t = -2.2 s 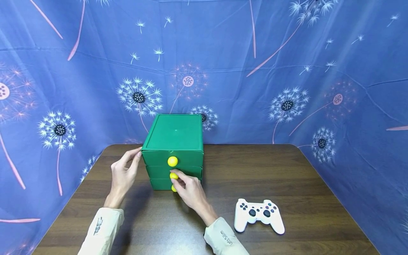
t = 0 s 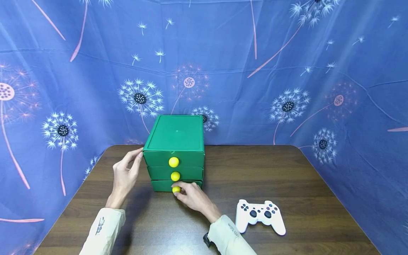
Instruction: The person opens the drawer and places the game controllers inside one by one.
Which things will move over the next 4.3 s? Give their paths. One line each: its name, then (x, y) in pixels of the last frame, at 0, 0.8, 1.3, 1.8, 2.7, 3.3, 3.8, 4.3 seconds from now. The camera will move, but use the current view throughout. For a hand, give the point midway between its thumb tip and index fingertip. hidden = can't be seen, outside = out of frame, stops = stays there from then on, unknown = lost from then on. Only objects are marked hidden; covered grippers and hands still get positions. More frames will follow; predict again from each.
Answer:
green drawer with yellow knob: (171, 186) (172, 191) (172, 196) (172, 198) (172, 203) (173, 206) stops
right hand: (176, 193) (175, 200) (175, 207) (175, 212) (174, 217) (173, 223) (172, 228) (170, 232)

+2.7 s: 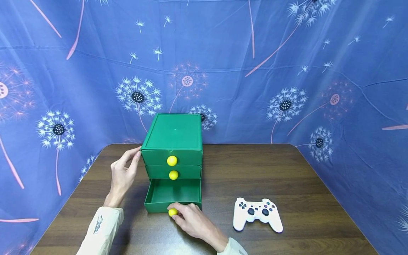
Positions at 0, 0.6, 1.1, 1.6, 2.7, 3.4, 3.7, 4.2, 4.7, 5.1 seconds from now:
right hand: (172, 216) (172, 222) (170, 226) (169, 230) (209, 221) (274, 212) (282, 212) (279, 216) (275, 215) (275, 215)

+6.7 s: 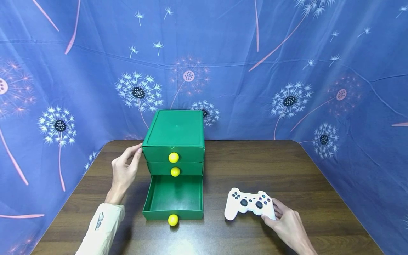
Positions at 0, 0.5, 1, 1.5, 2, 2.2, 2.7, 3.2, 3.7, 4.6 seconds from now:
white game controller: (251, 203) (246, 201) (241, 199) (234, 197) (222, 192) (218, 192) (209, 190) (203, 189) (197, 188) (188, 189)
right hand: (271, 210) (267, 208) (260, 205) (253, 202) (241, 198) (236, 197) (227, 195) (221, 194) (216, 191) (208, 191)

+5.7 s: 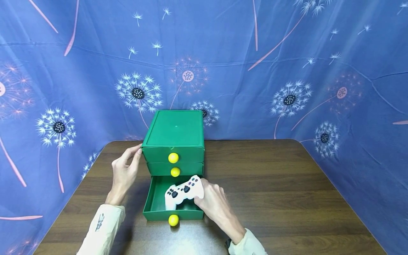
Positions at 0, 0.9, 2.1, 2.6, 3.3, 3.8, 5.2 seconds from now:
green drawer with yellow knob: (170, 213) (170, 213) (170, 213) (170, 213) (167, 214) (167, 212) (168, 201)
white game controller: (183, 192) (176, 192) (173, 196) (173, 191) stops
right hand: (201, 192) (195, 193) (193, 190) (178, 217) (173, 227) (172, 226) (174, 212)

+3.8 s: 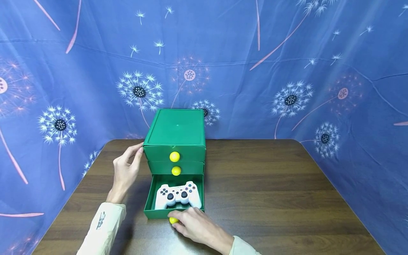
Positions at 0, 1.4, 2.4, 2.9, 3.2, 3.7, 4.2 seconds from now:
green drawer with yellow knob: (170, 210) (171, 200) (170, 193) (170, 191) (171, 189) (171, 186) (171, 184)
right hand: (172, 224) (175, 211) (174, 204) (175, 201) (175, 200) (176, 196) (177, 192)

